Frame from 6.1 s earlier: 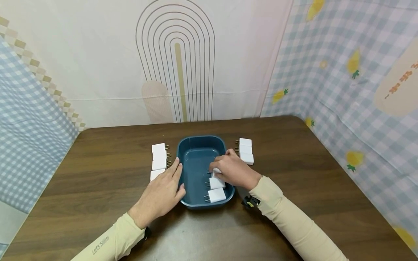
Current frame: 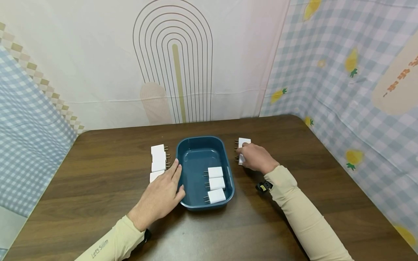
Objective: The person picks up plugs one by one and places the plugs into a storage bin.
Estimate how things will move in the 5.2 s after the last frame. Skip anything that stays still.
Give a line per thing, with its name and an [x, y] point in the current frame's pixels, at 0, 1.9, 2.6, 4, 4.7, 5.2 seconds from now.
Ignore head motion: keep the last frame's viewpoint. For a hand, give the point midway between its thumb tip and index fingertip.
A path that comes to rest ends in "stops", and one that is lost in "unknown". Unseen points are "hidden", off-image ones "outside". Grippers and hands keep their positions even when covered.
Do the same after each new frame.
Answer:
white two-pin plug: [243, 159] [241, 159] [239, 156] [234, 153] [230, 153] [226, 154]
right hand: [242, 160] [240, 160] [237, 157] [232, 153] [227, 154] [223, 154]

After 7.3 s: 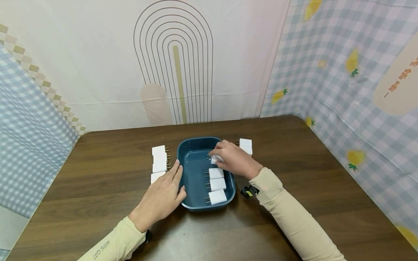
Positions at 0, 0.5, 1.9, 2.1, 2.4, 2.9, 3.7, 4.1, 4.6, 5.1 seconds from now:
right hand: [214, 159] [213, 160] [213, 162] [213, 163] [213, 162] [213, 164] [212, 166] stops

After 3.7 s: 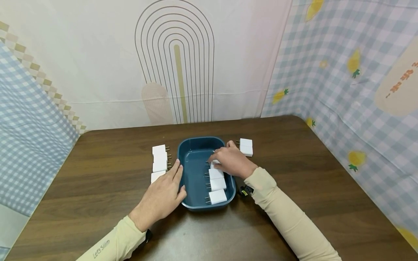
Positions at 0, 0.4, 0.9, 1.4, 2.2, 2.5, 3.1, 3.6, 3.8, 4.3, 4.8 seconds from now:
right hand: [212, 166] [212, 167] [212, 167] [212, 167] [213, 160] [219, 150] [235, 145] [240, 148] stops

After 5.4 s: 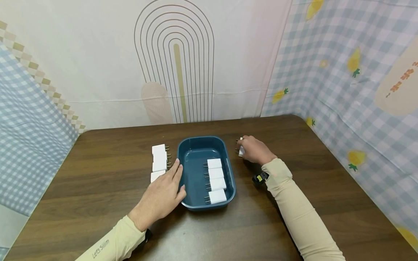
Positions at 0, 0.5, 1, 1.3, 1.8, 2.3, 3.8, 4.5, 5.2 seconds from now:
white two-pin plug: [242, 152] [242, 151] [240, 151] [239, 150] [237, 148] [236, 146] [232, 141] [222, 142] [216, 149]
right hand: [241, 152] [240, 151] [238, 151] [237, 149] [236, 147] [234, 147] [230, 141] [219, 143] [213, 149]

